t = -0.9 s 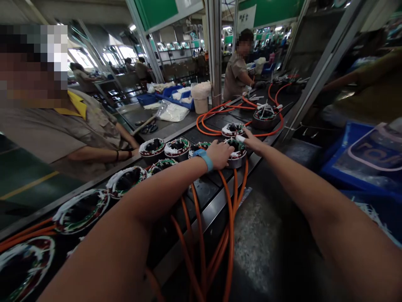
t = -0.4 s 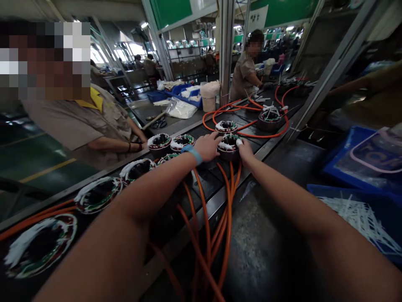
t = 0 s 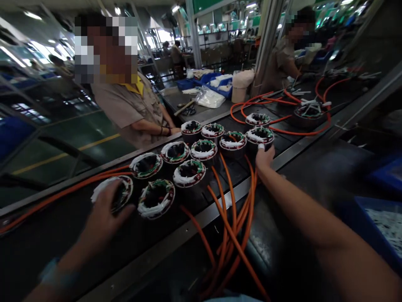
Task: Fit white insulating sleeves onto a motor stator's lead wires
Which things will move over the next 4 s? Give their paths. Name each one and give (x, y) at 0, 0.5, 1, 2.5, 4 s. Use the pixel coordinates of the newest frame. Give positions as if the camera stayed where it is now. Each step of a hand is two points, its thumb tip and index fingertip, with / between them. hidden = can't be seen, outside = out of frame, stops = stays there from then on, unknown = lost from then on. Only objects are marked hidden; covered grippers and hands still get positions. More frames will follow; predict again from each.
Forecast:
motor stator with white sleeves: (259, 140) (244, 160) stops
bunch of orange lead cables: (235, 225) (235, 225) (232, 238) (141, 244) (157, 237)
left hand: (137, 199)/(128, 172) (148, 242)/(138, 225) outside/(208, 295) outside/(75, 272) outside/(212, 297)
right hand: (261, 145)/(269, 142) (237, 207)/(239, 188) outside (144, 264)/(130, 253) (270, 242)/(261, 210)

